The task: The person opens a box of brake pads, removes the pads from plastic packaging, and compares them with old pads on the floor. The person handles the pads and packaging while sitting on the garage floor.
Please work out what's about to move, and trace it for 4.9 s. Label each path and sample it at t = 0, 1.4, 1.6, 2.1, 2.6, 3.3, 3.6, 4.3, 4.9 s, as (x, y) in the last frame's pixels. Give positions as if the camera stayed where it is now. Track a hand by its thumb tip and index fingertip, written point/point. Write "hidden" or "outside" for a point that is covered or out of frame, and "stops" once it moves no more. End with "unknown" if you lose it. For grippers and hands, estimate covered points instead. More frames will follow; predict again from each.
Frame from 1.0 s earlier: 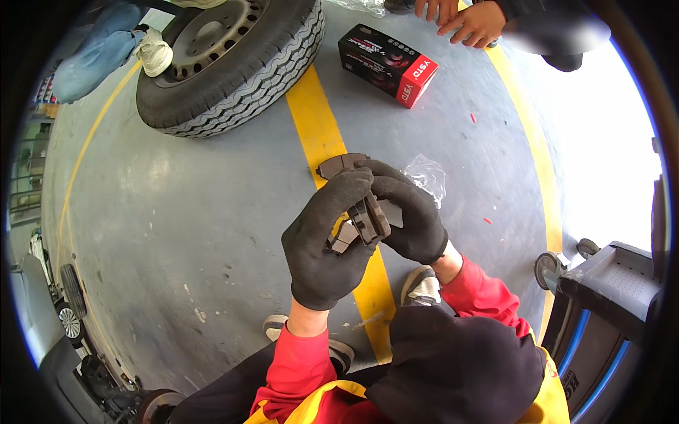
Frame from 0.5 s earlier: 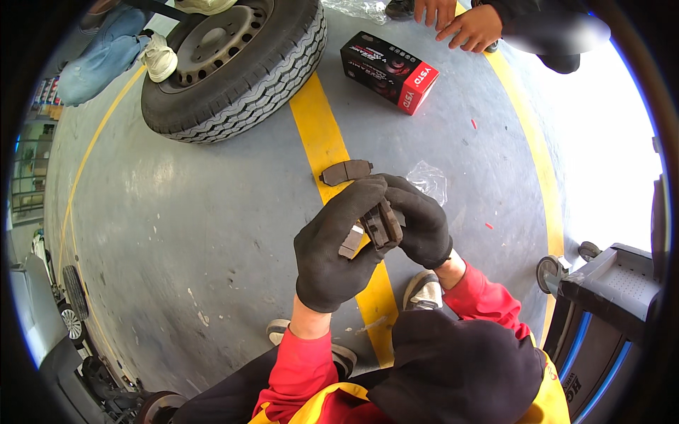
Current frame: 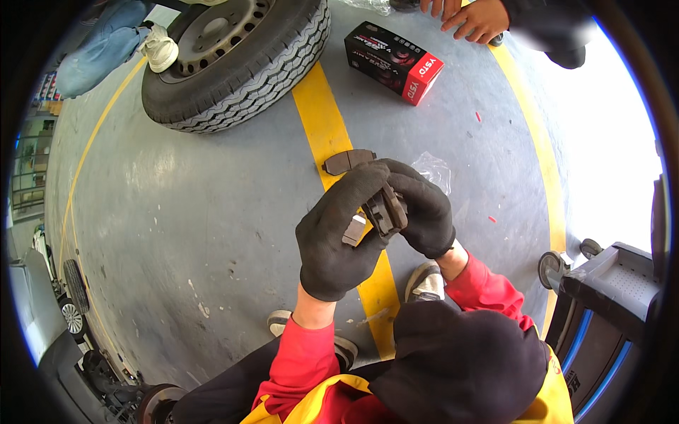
new brake pad: (379, 215) (308, 221) stops
worn dark brake pad: (394, 208) (382, 222) (373, 219) (373, 219) hidden hidden hidden hidden hidden
pair of new black brake pads: hidden (420, 194) (415, 191) (410, 199) (410, 200) (388, 221) (388, 222) (362, 203) (365, 228)
clear plastic wrapper: (433, 173) (433, 173) (408, 185) (407, 194) (417, 195) (401, 220) (404, 223) (378, 205) (397, 204)
left hand: (394, 220)/(376, 171) (302, 209)/(304, 203) (307, 215)/(302, 208) (413, 215)/(401, 209) (392, 205)/(394, 209) (390, 206)/(390, 203) (390, 206)/(392, 199) (377, 197)/(366, 185) (368, 223)/(381, 205)
right hand: (376, 222)/(375, 179) (389, 237)/(393, 219) (418, 200)/(430, 177) (425, 186)/(421, 180) (403, 227)/(408, 207) (399, 219)/(403, 218) (413, 215)/(409, 225) (384, 234)/(392, 235) (430, 190)/(440, 195)

